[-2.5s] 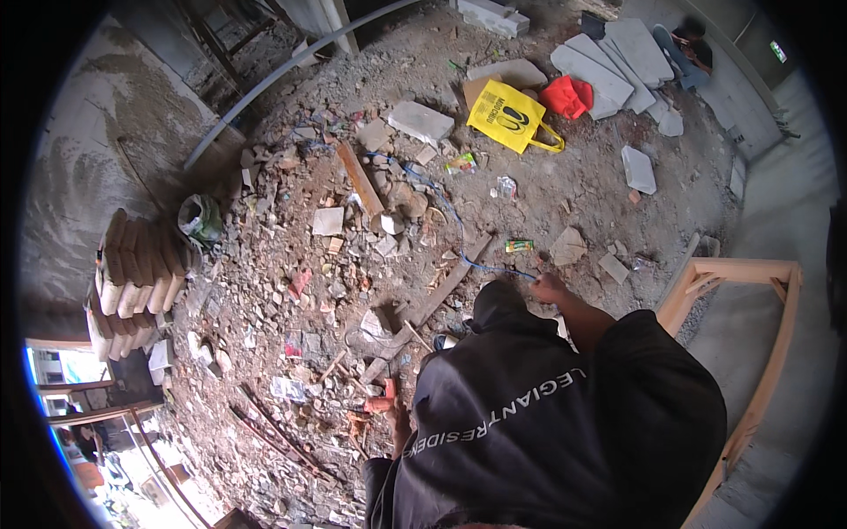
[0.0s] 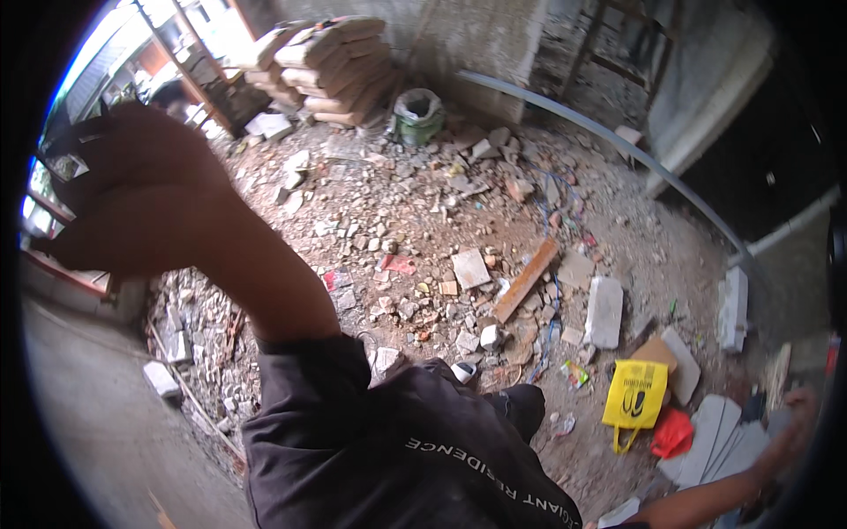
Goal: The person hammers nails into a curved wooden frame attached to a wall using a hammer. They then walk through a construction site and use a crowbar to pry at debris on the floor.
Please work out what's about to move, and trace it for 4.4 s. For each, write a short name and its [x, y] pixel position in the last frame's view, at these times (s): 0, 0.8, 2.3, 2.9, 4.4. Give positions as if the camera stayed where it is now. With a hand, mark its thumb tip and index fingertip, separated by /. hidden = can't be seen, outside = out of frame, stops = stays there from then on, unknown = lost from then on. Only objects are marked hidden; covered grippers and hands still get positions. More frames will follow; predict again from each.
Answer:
green-handled tin snips: [672, 311] [672, 311] [672, 311] [672, 311] [749, 304]

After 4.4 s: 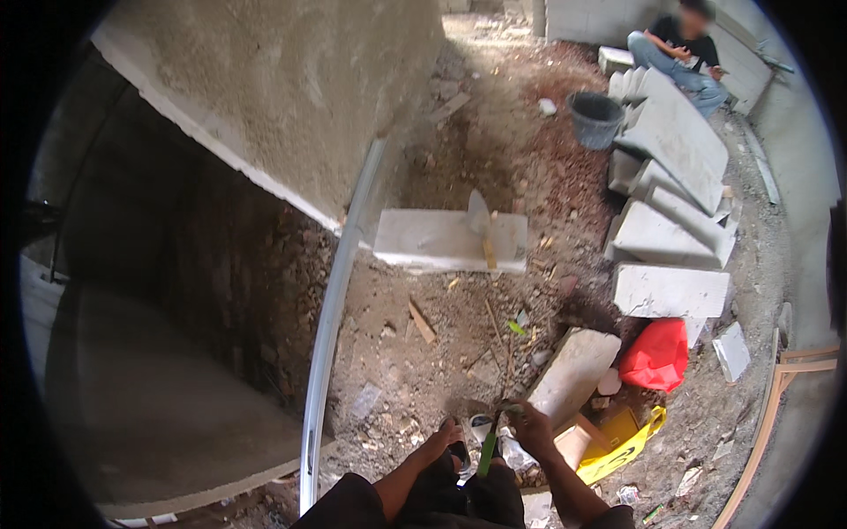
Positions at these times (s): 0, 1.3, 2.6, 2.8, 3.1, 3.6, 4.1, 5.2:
green-handled tin snips: [495, 426] [541, 145] outside outside outside outside outside outside
left hand: [447, 421]/[460, 432] [570, 149]/[532, 136] [426, 31]/[425, 38] outside/[464, 5] outside outside outside outside
right hand: [508, 416]/[509, 405] [552, 170]/[548, 155] [497, 0]/[495, 5] outside outside outside outside outside

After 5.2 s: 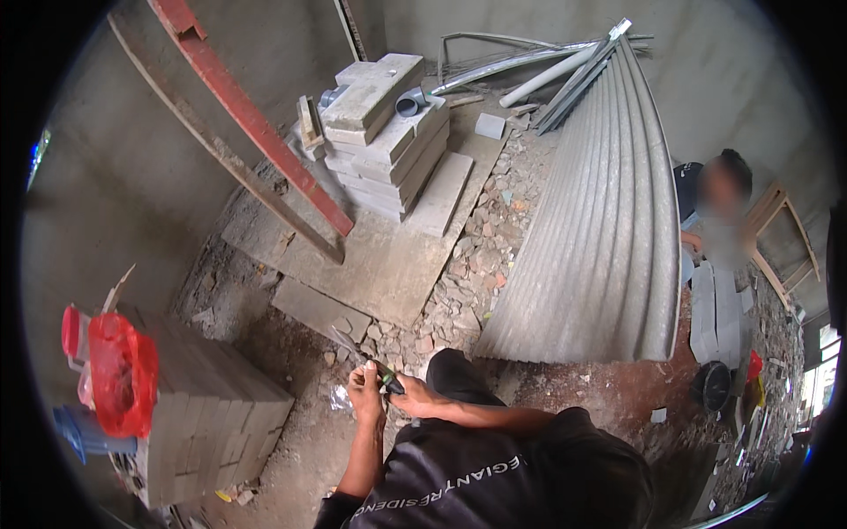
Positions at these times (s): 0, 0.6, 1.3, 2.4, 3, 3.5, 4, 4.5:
green-handled tin snips: [371, 366] [380, 229] [445, 135] [523, 88] [510, 58] [484, 43] [487, 43] [466, 33]
left hand: [370, 363]/[373, 370] [377, 223]/[388, 233] [441, 116]/[441, 129] [526, 84]/[525, 95] [507, 58]/[504, 65] [488, 40]/[483, 44] [493, 40]/[487, 44] [471, 30]/[466, 35]
right hand: [391, 395]/[395, 384] [393, 260]/[401, 257] [437, 148]/[443, 150] [520, 95]/[522, 97] [510, 57]/[513, 62] [494, 45]/[495, 50] [492, 44]/[494, 50] [466, 33]/[469, 39]

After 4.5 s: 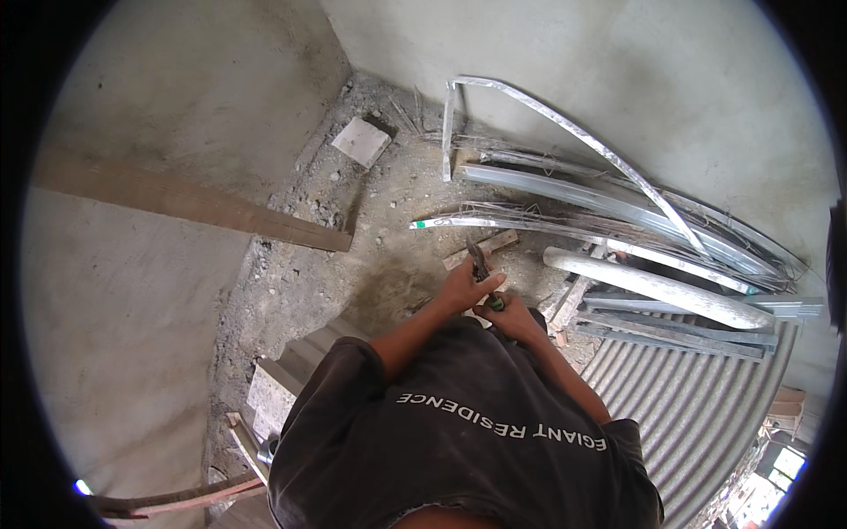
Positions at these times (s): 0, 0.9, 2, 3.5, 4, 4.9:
green-handled tin snips: [483, 275] [592, 280] [467, 411] [436, 476] [422, 491] outside
long metal strip with green ends: [589, 238] [644, 257] [631, 241] hidden hidden hidden
left hand: [499, 281]/[485, 260] [492, 227]/[484, 220] [450, 232]/[448, 228] [573, 446]/[579, 436] outside outside
right hand: [479, 312]/[485, 314] [572, 283]/[573, 292] [457, 397]/[444, 403] [449, 473]/[440, 463] [433, 493]/[432, 486] outside

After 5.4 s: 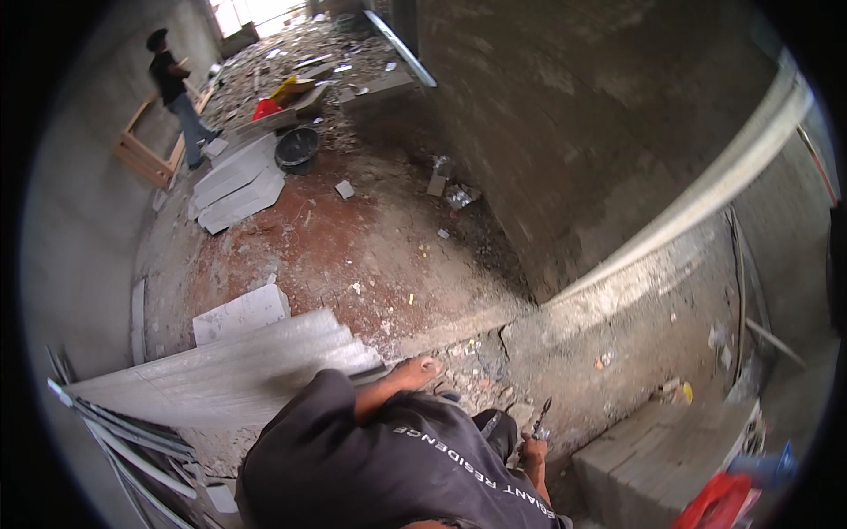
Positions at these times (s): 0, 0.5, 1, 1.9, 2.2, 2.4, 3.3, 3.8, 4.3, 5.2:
green-handled tin snips: [540, 426] [538, 285] [509, 199] [419, 104] [414, 91] [393, 64] [382, 74] [371, 72] [379, 75] [376, 54]
left hand: [437, 371]/[430, 364] [436, 287]/[430, 295] [424, 313]/[420, 324] [326, 120]/[327, 130] [336, 142]/[337, 153] [337, 127]/[339, 137] [281, 96]/[279, 103] [280, 96]/[276, 105] [304, 48]/[302, 53] [318, 47]/[315, 53]
right hand: [522, 435]/[522, 441] [529, 294]/[537, 301] [504, 208]/[512, 211] [420, 108]/[423, 110] [414, 93]/[417, 95] [395, 66]/[398, 69] [382, 75]/[382, 76] [369, 73]/[370, 73] [379, 75]/[378, 76] [376, 52]/[376, 55]

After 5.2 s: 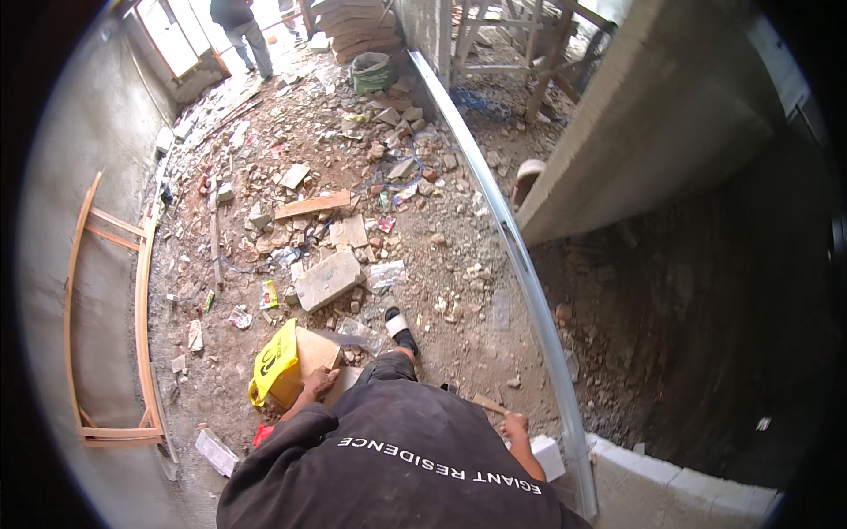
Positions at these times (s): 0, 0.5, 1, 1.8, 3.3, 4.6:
left hand: [336, 370]/[330, 374] [301, 281]/[302, 289] [312, 251]/[314, 263] [295, 212]/[293, 223] [216, 118]/[218, 121] [187, 98]/[190, 101]
right hand: [506, 414]/[506, 421] [463, 280]/[466, 288] [471, 202]/[476, 209] [353, 118]/[357, 119] [243, 69]/[247, 71] [206, 61]/[209, 62]

